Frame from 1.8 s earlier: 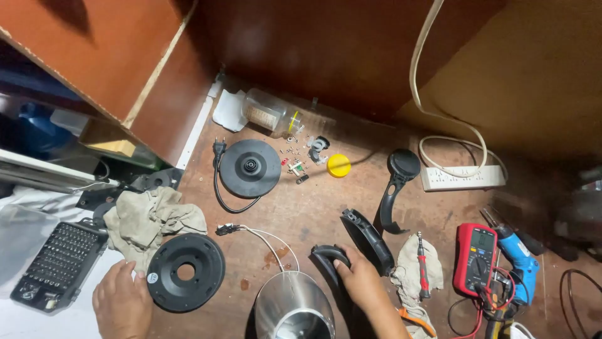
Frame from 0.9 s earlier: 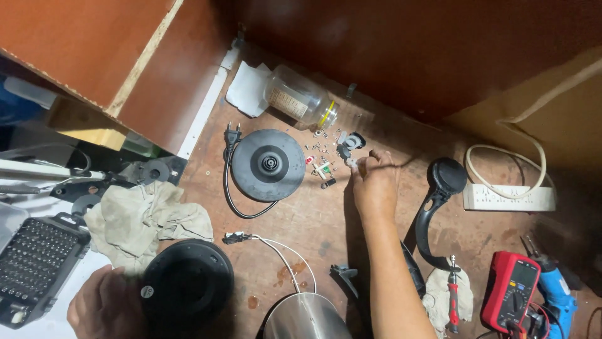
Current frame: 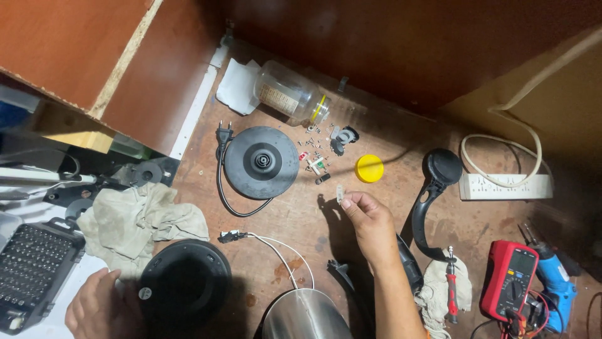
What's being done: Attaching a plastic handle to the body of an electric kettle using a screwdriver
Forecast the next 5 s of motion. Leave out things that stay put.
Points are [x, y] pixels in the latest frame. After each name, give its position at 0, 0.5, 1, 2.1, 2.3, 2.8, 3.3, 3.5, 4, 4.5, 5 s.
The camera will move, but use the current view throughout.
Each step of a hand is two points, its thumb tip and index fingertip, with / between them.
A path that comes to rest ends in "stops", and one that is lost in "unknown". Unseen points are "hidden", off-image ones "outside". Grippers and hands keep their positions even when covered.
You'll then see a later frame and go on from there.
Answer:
yellow jar cap: [370, 169] [370, 169] [370, 169] [370, 169] [370, 169] [380, 154] [386, 144] stops
small translucent plastic clip: hidden hidden [344, 131] [335, 169] [334, 190] [339, 190] stops
small grey round plastic part: [342, 137] [342, 137] [342, 137] [342, 137] [342, 137] [342, 137] [353, 147] [355, 159] [359, 173] stops
dark oval switch button: [337, 147] [337, 147] [337, 147] [337, 147] [337, 147] [337, 147] [337, 147] [337, 147] [337, 147] [343, 152] [344, 161]
right hand: [343, 201]/[341, 203] [342, 179]/[343, 179] [344, 136]/[347, 138] [342, 175]/[340, 177] [337, 200]/[339, 196] [356, 167]/[363, 154] [360, 153]/[361, 154] [360, 165]/[361, 165] [335, 191]/[335, 195] [345, 156]/[351, 151] [347, 186]/[350, 179]

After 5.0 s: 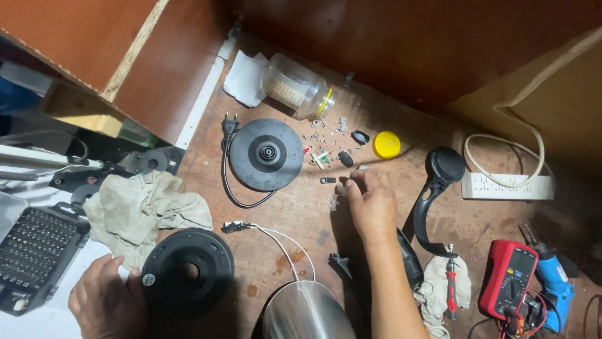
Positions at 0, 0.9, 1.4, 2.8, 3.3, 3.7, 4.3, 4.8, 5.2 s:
stainless steel kettle body: [307, 313] [307, 313] [307, 313] [307, 313] [307, 313] [307, 313] [299, 303] stops
wide black kettle handle: [410, 259] [410, 259] [410, 259] [410, 259] [422, 282] outside outside outside outside
round black kettle power base with cord: [266, 154] [264, 155] [265, 156] [238, 176] stops
left hand: [132, 268]/[117, 259] [137, 270]/[123, 260] [137, 275]/[120, 259] [132, 274]/[123, 262] [80, 335]/[82, 310] outside outside outside outside
right hand: [349, 183]/[352, 176] [267, 161]/[277, 152] [273, 149]/[277, 155] [412, 334]/[412, 319] [425, 295]/[436, 273] outside outside outside outside

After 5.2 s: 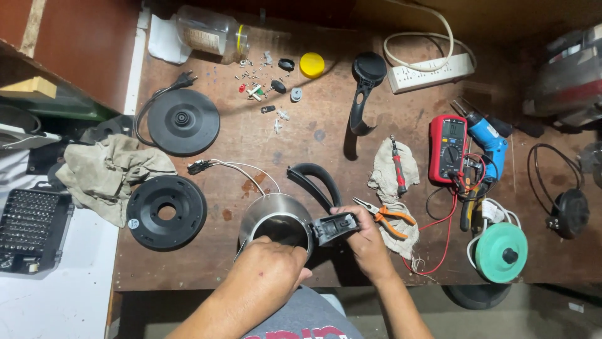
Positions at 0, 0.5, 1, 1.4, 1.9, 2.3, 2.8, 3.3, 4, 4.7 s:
stainless steel kettle body: [277, 224] [276, 226] [275, 226] [238, 236] [239, 235] [238, 229] [246, 226] [262, 237] [254, 228] [242, 230]
wide black kettle handle: [335, 229] [325, 224] [322, 227] [269, 248] [237, 256] [241, 242] [247, 241] [307, 197] [260, 239] [233, 254]
left hand: [309, 276]/[292, 268] [306, 280]/[292, 272] [319, 279]/[298, 259] [248, 261]/[259, 257] [198, 264]/[226, 248] [191, 249]/[232, 245] [214, 253]/[243, 243] [238, 269]/[207, 282] [242, 280]/[216, 288] [202, 261]/[224, 264]
right hand: [341, 225]/[337, 212] [324, 211]/[325, 199] [328, 221]/[327, 202] [300, 245]/[284, 215] [261, 263]/[251, 229] [265, 244]/[252, 219] [263, 245]/[247, 220] [322, 197]/[313, 181] [274, 239]/[259, 217] [247, 256]/[233, 231]

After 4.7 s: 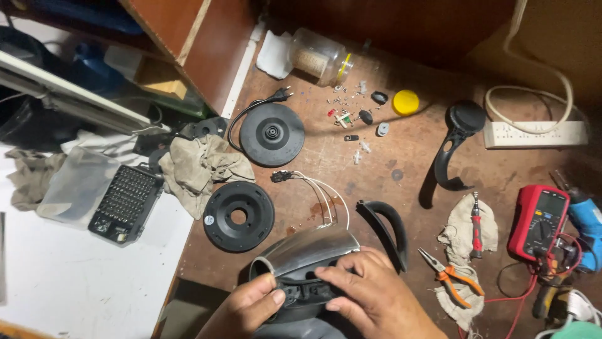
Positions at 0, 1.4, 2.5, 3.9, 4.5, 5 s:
stainless steel kettle body: [306, 257] [333, 247] [338, 252] stops
wide black kettle handle: [309, 290] [312, 275] [342, 283] [334, 287] [339, 291] [338, 290]
left hand: [282, 291]/[298, 298] [302, 281]/[315, 270] [302, 282]/[316, 269] [294, 286]/[304, 273] [299, 289]/[307, 275] [299, 286]/[306, 273]
right hand: [331, 303]/[319, 271] [326, 294]/[318, 274] [390, 288]/[407, 247] [378, 288]/[382, 275] [397, 281]/[389, 278] [392, 278]/[388, 281]

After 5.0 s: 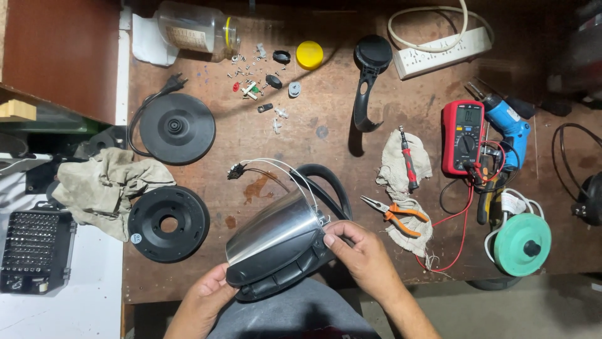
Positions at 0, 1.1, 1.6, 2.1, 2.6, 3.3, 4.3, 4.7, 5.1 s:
stainless steel kettle body: [275, 233] [276, 228] [239, 244] [257, 234] [252, 240] [253, 243] [254, 248] [250, 243] [253, 252]
wide black kettle handle: [280, 266] [281, 260] [283, 251] [311, 236] [307, 238] [307, 240] [314, 246] [307, 235] [332, 215]
slim black curved handle piece: [325, 186] [325, 186] [325, 186] [325, 186] [325, 186] [325, 186] [171, 169] stops
left hand: [240, 275]/[251, 259] [241, 270]/[252, 257] [268, 267]/[243, 286] [303, 245]/[282, 262] [301, 253]/[273, 257] [301, 255]/[276, 256] [308, 261]/[290, 268] [302, 240]/[281, 249] [292, 263]/[263, 257]
right hand: [327, 238]/[325, 242] [325, 226]/[325, 235] [316, 237]/[313, 244] [370, 173]/[362, 174] [372, 140]/[364, 147] [378, 146]/[357, 157] [207, 174]/[205, 173] [333, 258]/[310, 217] [356, 213]/[340, 193]

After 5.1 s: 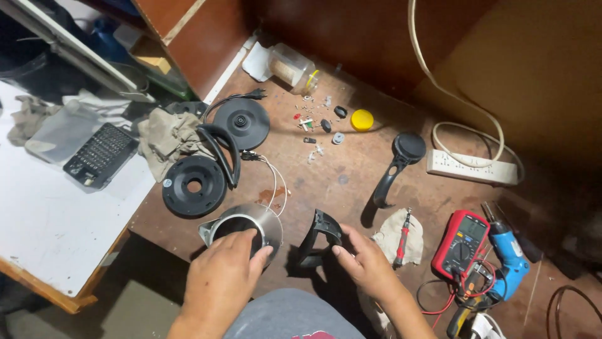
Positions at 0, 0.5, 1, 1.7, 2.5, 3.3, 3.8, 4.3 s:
wide black kettle handle: [318, 241] [318, 253] [343, 220] [361, 225] [358, 238] [354, 239] [353, 233] [350, 232]
black kettle lid with curved handle cover: [399, 162] [399, 162] [392, 161] [379, 195] [388, 183] [376, 186] [381, 192] [380, 192]
left hand: [268, 253]/[251, 237] [317, 240]/[310, 223] [343, 205]/[337, 196] [366, 210]/[360, 205] [364, 253]/[343, 215] [362, 254]/[334, 218] [363, 257]/[333, 218] [354, 254]/[331, 212]
right hand: [337, 249]/[333, 229] [427, 203]/[416, 207] [396, 164]/[399, 170] [395, 201]/[382, 198] [392, 207]/[380, 196] [387, 206]/[372, 199] [382, 211]/[374, 194] [377, 219]/[374, 198]

